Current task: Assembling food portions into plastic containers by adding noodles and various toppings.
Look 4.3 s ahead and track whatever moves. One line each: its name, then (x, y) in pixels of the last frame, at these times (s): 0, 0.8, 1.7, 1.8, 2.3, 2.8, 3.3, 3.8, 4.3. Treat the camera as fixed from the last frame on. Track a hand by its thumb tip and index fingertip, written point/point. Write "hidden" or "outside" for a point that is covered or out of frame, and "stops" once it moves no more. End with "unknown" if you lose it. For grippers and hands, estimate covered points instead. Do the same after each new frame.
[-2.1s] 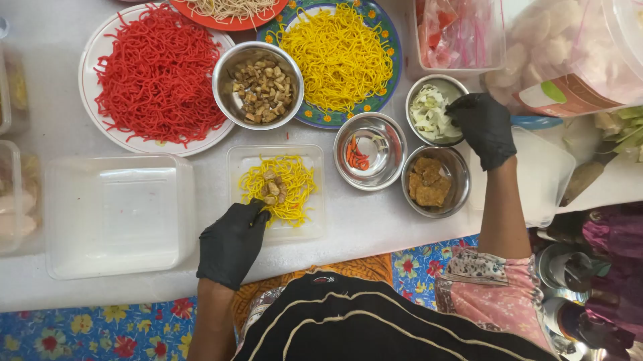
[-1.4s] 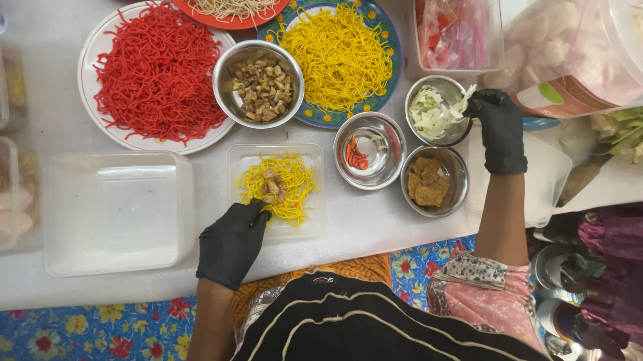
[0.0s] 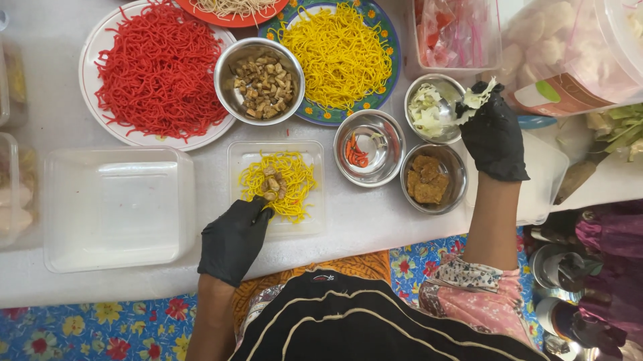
pale cabbage shreds: (474, 101) (429, 129) (296, 184) (296, 184) (335, 181) (340, 185) (338, 187) (333, 190) (318, 194)
square white cabbage piece: hidden hidden hidden hidden (278, 173) (284, 175) (290, 177) (295, 179) (295, 179)
left hand: (267, 213)/(266, 199) (289, 200)/(279, 186) (281, 200)/(280, 199) (279, 200)/(278, 199) (273, 179)/(273, 177) (286, 177)/(286, 177) (291, 188)/(282, 193) (290, 189)/(288, 182) (305, 202)/(305, 200)
right hand: (491, 97)/(492, 89) (416, 129)/(428, 116) (302, 186)/(297, 183) (311, 181)/(305, 177) (342, 182)/(340, 173) (348, 184)/(345, 175) (338, 194)/(340, 178) (343, 186)/(340, 179) (324, 195)/(322, 186)

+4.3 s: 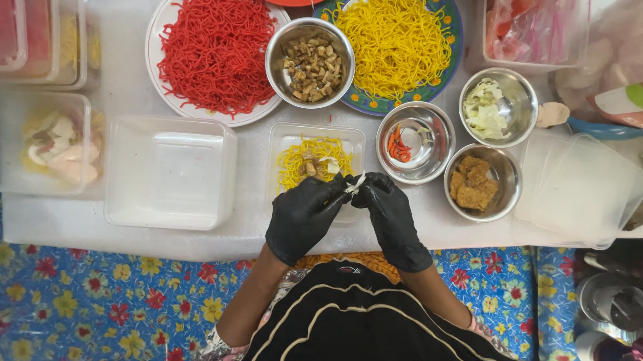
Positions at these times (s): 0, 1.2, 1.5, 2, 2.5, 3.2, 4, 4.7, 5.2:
pale cabbage shreds: (355, 186) (299, 161) (301, 163) (299, 163) (292, 166) (292, 166) (292, 166) hidden hidden
square white cabbage piece: (333, 166) (333, 166) (333, 166) (333, 166) (333, 166) (333, 166) (322, 176) (326, 176) (329, 175)
left hand: (341, 191)/(341, 190) (302, 174)/(296, 173) (304, 181)/(300, 176) (296, 179)/(295, 173) (335, 197)/(334, 194) (282, 179)/(283, 181) (279, 177)/(278, 176) (302, 171)/(298, 169) (301, 168)/(298, 166)
right hand: (360, 187)/(359, 178) (373, 179)/(375, 171) (372, 180)/(372, 172) (363, 182)/(361, 172) (350, 187)/(350, 177) (329, 173)/(322, 157) (313, 163)/(323, 156) (321, 166)/(328, 160) (338, 167)/(341, 163)

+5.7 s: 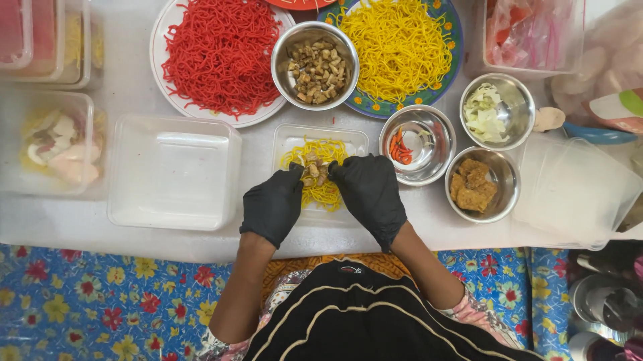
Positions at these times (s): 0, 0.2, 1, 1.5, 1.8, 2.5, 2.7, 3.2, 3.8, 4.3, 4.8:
pale cabbage shreds: hidden hidden hidden hidden hidden hidden hidden hidden (457, 146) (357, 201) (352, 197)
left hand: (302, 186)/(301, 171) (306, 190)/(302, 172) (301, 184)/(298, 172) (305, 181)/(302, 182) (300, 187)/(300, 181) (300, 184)/(298, 186) (301, 185)/(299, 187) (301, 188)/(296, 189) (324, 185)/(323, 180) (348, 197)/(353, 183) (349, 202)/(348, 195)
right hand: (330, 170)/(337, 167) (328, 171)/(331, 162) (339, 181)/(340, 175) (440, 155)/(444, 151) (514, 134)/(522, 122) (520, 128)/(523, 129) (512, 134)/(512, 129) (494, 134)/(499, 130) (471, 156)/(471, 151) (361, 194)/(361, 190) (346, 205)/(353, 194)

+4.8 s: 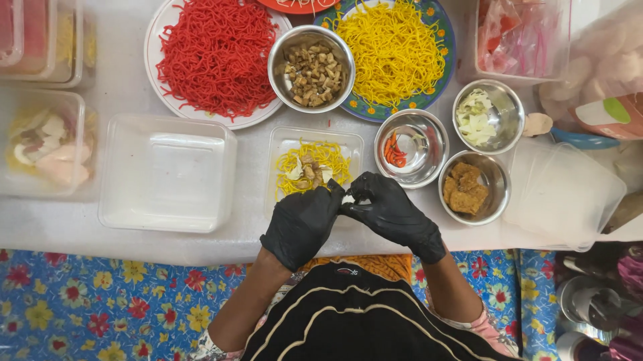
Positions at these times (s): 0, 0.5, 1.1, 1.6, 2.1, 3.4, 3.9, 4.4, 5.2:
pale cabbage shreds: (348, 200) (345, 213) (375, 206) (383, 202) (381, 199) (322, 191) stops
left hand: (344, 204)/(343, 197) (336, 212)/(330, 210) (311, 164)/(317, 149) (327, 165)/(329, 150) (309, 162)/(312, 160) (321, 194)/(323, 192) (310, 192)/(306, 191) (308, 193)/(299, 191) (310, 188)/(303, 185)
right hand: (342, 207)/(349, 197) (341, 219)/(347, 212) (373, 210)/(370, 202) (383, 204)/(381, 197) (380, 203)/(378, 196) (376, 199)/(375, 187) (379, 195)/(379, 188) (377, 198)/(376, 190) (374, 203)/(373, 195)

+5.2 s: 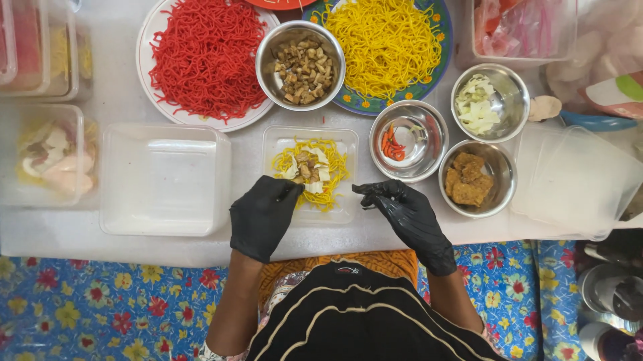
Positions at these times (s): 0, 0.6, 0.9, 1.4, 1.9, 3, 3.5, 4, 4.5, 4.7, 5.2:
red chili slice: hidden hidden hidden hidden hidden (363, 164) (308, 191) (310, 196) (311, 201) (312, 203) (313, 196)
left hand: (302, 188)/(296, 184) (291, 193)/(287, 189) (290, 192)/(288, 191) (283, 192)/(281, 192) (281, 189)/(280, 189) (280, 196)/(280, 196) (299, 196)/(295, 188) (303, 194)/(304, 190) (305, 197)/(305, 191) (305, 207)/(305, 197) (305, 200)/(306, 192)
right hand: (365, 201)/(364, 192) (358, 205)/(358, 197) (422, 157)/(422, 149) (400, 150)/(409, 153) (421, 138)/(420, 126) (368, 160)/(364, 160) (316, 185)/(312, 185) (317, 195)/(316, 189) (317, 197)/(317, 191) (315, 198)/(318, 194) (323, 192)/(329, 188)

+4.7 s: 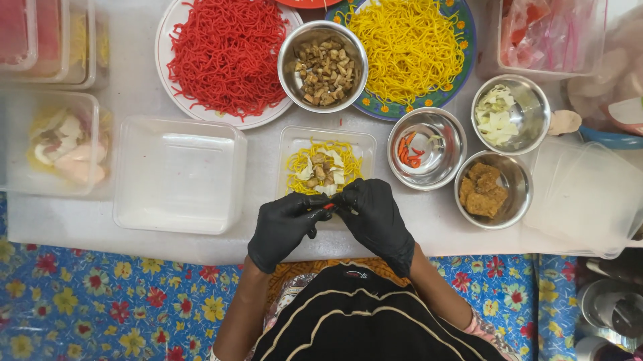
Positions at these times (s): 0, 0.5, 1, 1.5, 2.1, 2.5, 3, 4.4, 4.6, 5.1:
red chili slice: (329, 206) (330, 199) hidden hidden (327, 181) stops
left hand: (324, 210)/(324, 200) (324, 203)/(324, 195) (325, 176)/(326, 174) (324, 175)/(325, 172) (320, 180)/(319, 174) (303, 180)/(306, 174) (302, 186)/(306, 162) (298, 190)/(299, 187) (301, 187)/(300, 181) (305, 190)/(307, 186)
right hand: (333, 201)/(336, 198) (341, 196)/(348, 192) (376, 188)/(379, 188) (377, 186)/(383, 186) (376, 188)/(380, 188) (374, 190)/(380, 191) (376, 193)/(382, 194) (364, 197)/(370, 195) stops

